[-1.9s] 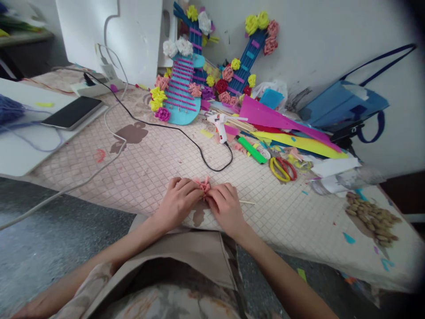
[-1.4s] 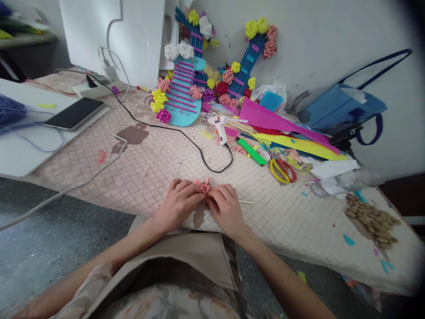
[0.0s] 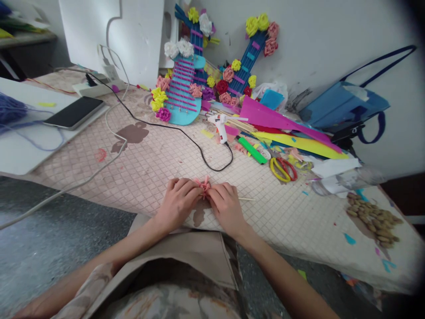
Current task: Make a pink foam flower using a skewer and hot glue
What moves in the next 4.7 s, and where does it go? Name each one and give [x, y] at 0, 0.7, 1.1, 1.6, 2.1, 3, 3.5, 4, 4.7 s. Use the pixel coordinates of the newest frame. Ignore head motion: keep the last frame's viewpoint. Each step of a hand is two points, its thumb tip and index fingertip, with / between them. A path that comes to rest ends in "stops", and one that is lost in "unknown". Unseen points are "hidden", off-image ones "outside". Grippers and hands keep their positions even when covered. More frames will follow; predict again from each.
right hand: [208, 195]/[205, 195] [205, 198]/[207, 202] [206, 199]/[207, 203] [210, 198]/[209, 197] [210, 195]/[208, 196] [207, 203]/[206, 204] [210, 195]/[209, 196] stops

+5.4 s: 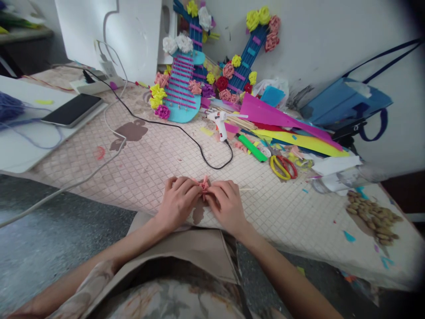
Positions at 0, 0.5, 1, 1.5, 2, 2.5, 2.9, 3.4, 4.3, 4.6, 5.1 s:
wooden skewer: [224, 191] [224, 191] [218, 192] [220, 194] [227, 197] [252, 187] [251, 162] [252, 164] [256, 168] stops
white hot glue gun: [219, 122] [219, 122] [219, 122] [219, 122] [219, 122] [219, 122] [219, 122] [218, 121] [242, 195] [239, 195] [236, 195]
right hand: [207, 196]/[206, 194] [203, 202]/[203, 203] [214, 193]/[214, 195] [221, 195]/[220, 196] [230, 200]/[225, 199] [256, 193]/[253, 190] [253, 165]/[252, 163] [215, 129]/[219, 130] [243, 205]/[248, 205] [242, 204]/[246, 205] [239, 205]/[243, 205]

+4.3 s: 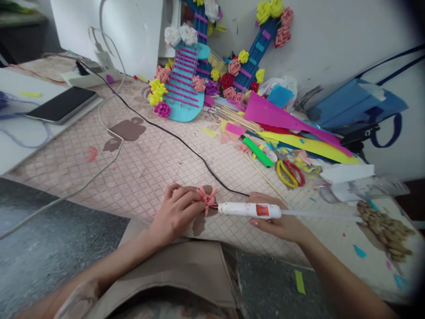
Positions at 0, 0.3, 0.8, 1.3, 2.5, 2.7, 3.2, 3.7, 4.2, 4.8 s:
white hot glue gun: [250, 210] [246, 210] [243, 209] [242, 209] [254, 175] [246, 153] [227, 121] stops
right hand: [249, 219]/[255, 218] [248, 218]/[252, 219] [245, 218]/[249, 217] [244, 217]/[249, 218] [249, 186]/[250, 188] [242, 163]/[242, 168] [222, 129]/[222, 132] [222, 135]/[223, 134] [223, 131]/[222, 127] [225, 137]/[228, 125]

